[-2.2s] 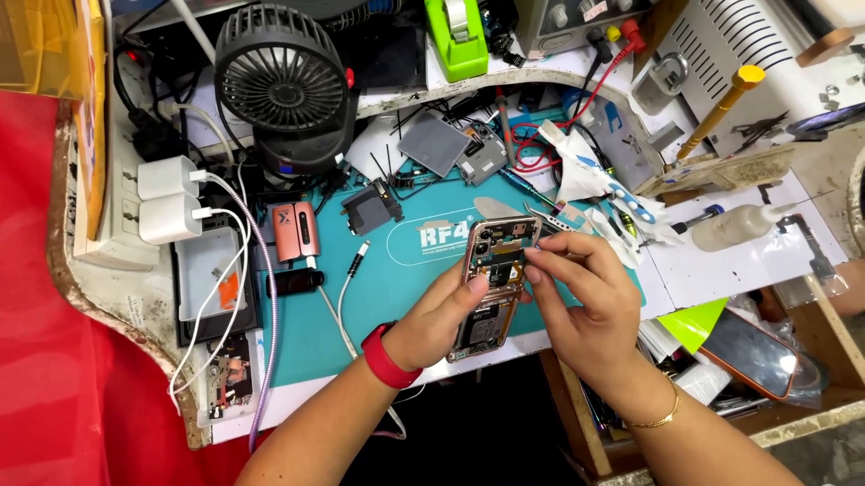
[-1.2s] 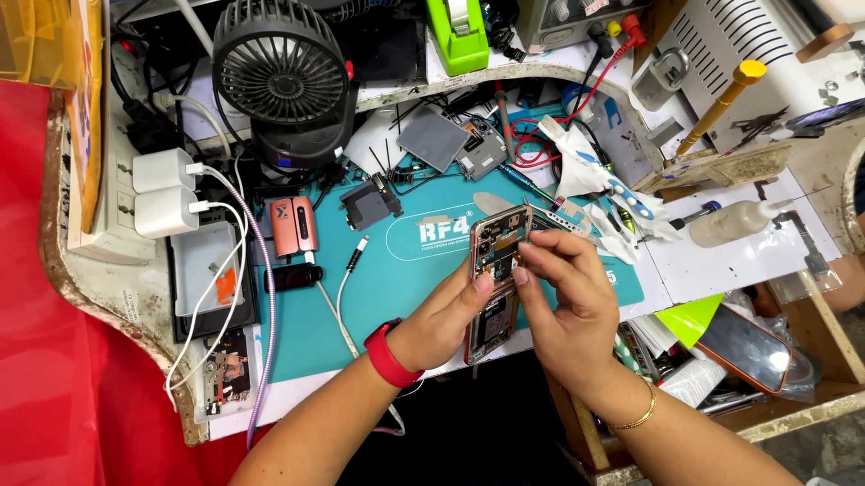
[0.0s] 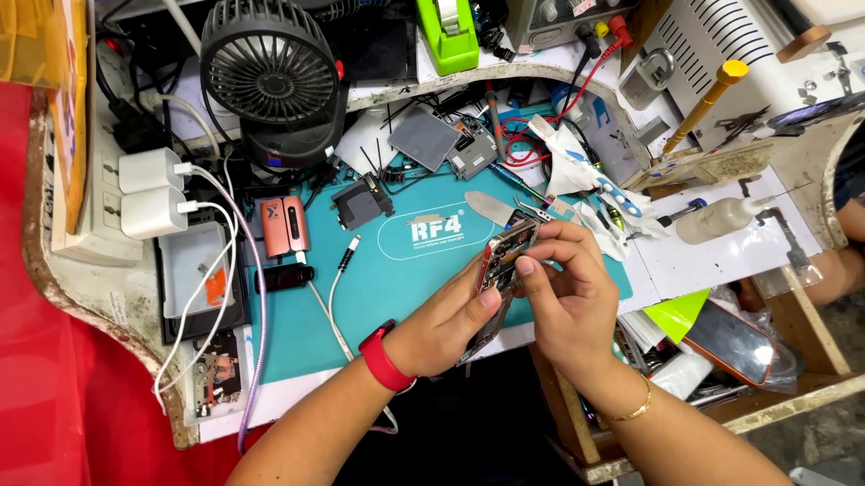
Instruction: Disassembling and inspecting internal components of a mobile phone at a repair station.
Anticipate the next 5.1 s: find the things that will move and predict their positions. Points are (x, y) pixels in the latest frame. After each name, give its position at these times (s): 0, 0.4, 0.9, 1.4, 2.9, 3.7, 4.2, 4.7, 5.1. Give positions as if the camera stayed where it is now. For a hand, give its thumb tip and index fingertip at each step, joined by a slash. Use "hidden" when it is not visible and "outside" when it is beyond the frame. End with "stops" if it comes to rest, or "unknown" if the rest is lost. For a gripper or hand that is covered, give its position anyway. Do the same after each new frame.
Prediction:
opened foldable phone: (497, 286) (505, 279) (509, 274) (415, 298) (412, 319) (415, 313) stops
left hand: (505, 286)/(531, 230) (519, 303)/(542, 240) (526, 291)/(534, 233) (433, 263)/(452, 251) (435, 294)/(465, 266) (438, 288)/(464, 263) (434, 285)/(456, 264) (433, 290)/(457, 262) (439, 297)/(462, 256)
right hand: (524, 261)/(528, 255) (536, 261)/(532, 272) (538, 263)/(533, 273) (491, 284)/(483, 269) (467, 313)/(438, 296) (470, 299)/(449, 270) (462, 302)/(446, 280) (457, 304)/(440, 286) (470, 290)/(461, 257)

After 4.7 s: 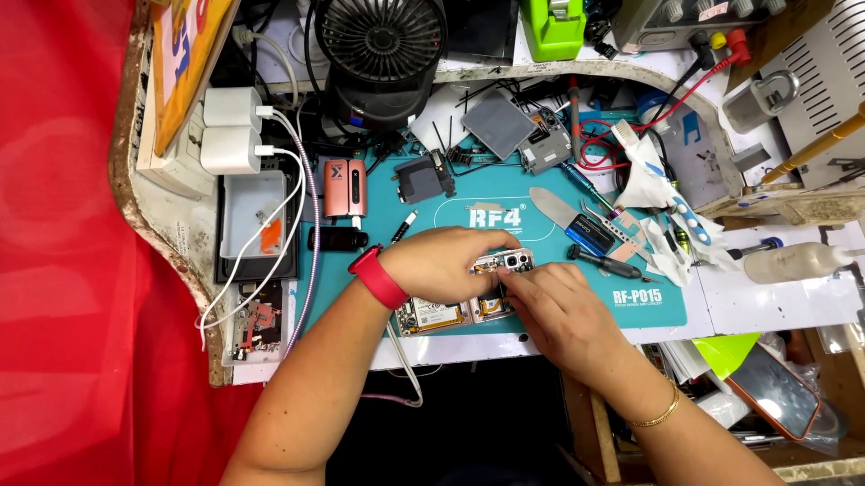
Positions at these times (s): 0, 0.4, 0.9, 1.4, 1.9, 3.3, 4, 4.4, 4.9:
opened foldable phone: (465, 294) (469, 294) (471, 294) (468, 298) (462, 298) (528, 238) (542, 283) (546, 299) (548, 301)
left hand: (490, 276)/(516, 253) (495, 285)/(523, 248) (496, 292)/(525, 253) (492, 294)/(518, 257) (493, 297)/(508, 267) (492, 189)/(560, 200) (531, 246)/(578, 250) (556, 274)/(595, 246) (554, 270)/(595, 242)
right hand: (511, 296)/(499, 274) (525, 283)/(526, 248) (539, 275)/(555, 233) (570, 185)/(609, 133) (424, 110)/(422, 68) (564, 261)/(577, 236) (565, 272)/(555, 255) (565, 272)/(566, 263) (569, 270)/(573, 272)

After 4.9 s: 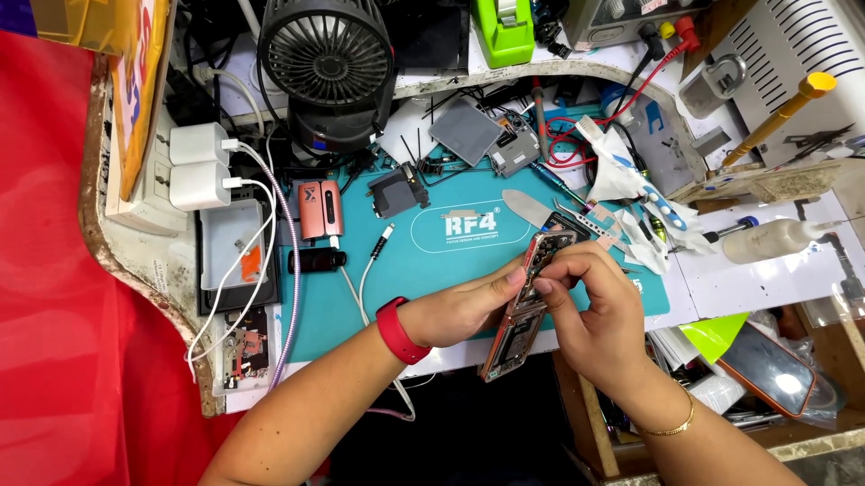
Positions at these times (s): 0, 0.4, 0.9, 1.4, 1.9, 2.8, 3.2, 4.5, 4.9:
opened foldable phone: (523, 305) (510, 276) (501, 269) (504, 277) (509, 285) (504, 285) (506, 288) (494, 220) (491, 227)
left hand: (526, 274)/(564, 242) (488, 233)/(541, 235) (482, 228)/(524, 210) (502, 241)/(532, 213) (511, 262)/(554, 235) (501, 255)/(540, 223) (507, 252)/(541, 215) (443, 198)/(455, 176) (441, 196)/(452, 191)
right hand: (541, 273)/(545, 274) (542, 283)/(539, 284) (545, 274)/(530, 256) (533, 277)/(526, 244) (540, 279)/(543, 275) (540, 279)/(532, 253) (539, 278)/(527, 249) (546, 267)/(528, 245) (531, 273)/(510, 257)

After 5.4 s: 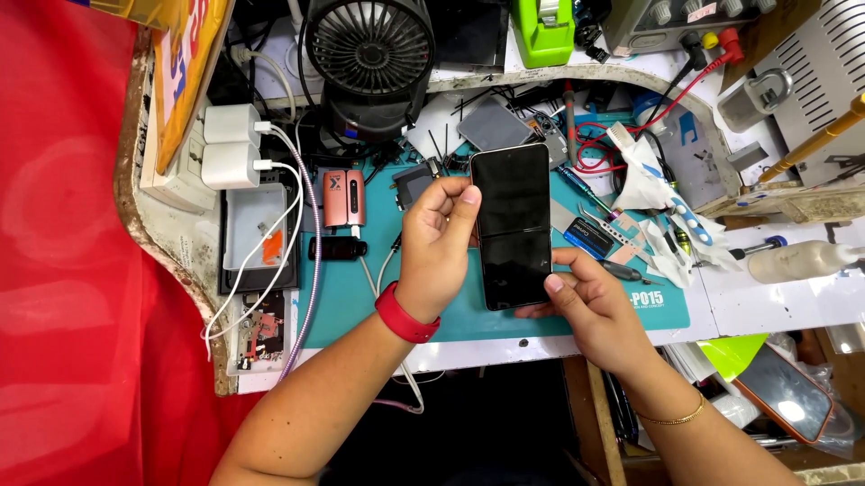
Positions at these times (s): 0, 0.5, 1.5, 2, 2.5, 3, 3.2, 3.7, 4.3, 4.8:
opened foldable phone: (514, 227) (500, 222) (497, 214) (483, 202) (502, 282) (500, 272) stops
clear plastic bag with black flex cable: hidden hidden hidden (566, 236) (579, 259) (592, 257) (593, 253) (602, 216) (558, 227) (569, 218)
left hand: (466, 191)/(477, 192) (487, 205)/(477, 168) (487, 198)/(478, 157) (463, 180)/(452, 137) (509, 243)/(529, 176) (509, 252)/(526, 213) (508, 254)/(528, 215) (526, 218)/(541, 209) (515, 216)/(517, 207) (521, 211)/(520, 211)
right hand: (551, 279)/(531, 261) (572, 303)/(565, 257) unknown

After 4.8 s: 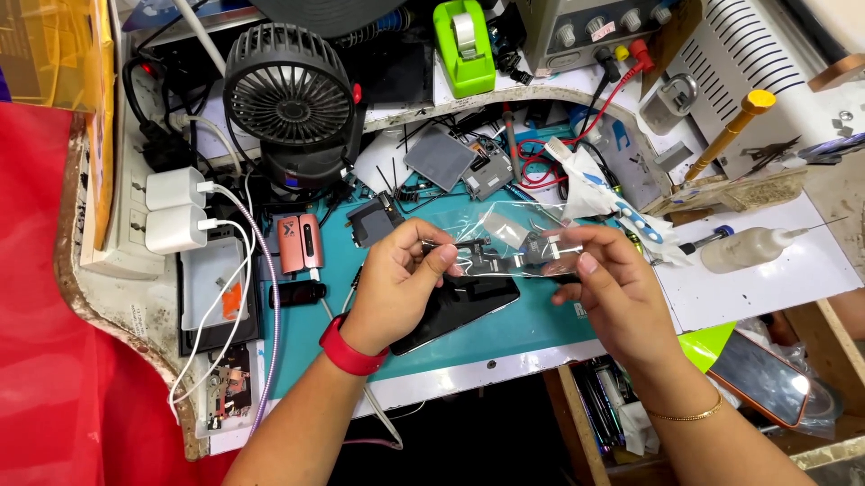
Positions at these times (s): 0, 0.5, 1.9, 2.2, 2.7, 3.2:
clear plastic bag with black flex cable: (503, 246) (498, 262) (501, 256) (505, 258) (495, 255) (500, 253)
left hand: (453, 246)/(455, 245) (462, 259)/(465, 244) (443, 239)/(443, 239) (453, 248)/(458, 254) (453, 244)/(455, 259) (458, 247)/(451, 264)
right hand: (584, 257)/(569, 233) (543, 280)/(535, 266) (576, 264)/(572, 255) (581, 253)/(573, 258) (567, 268)/(559, 259) (577, 276)/(581, 239)

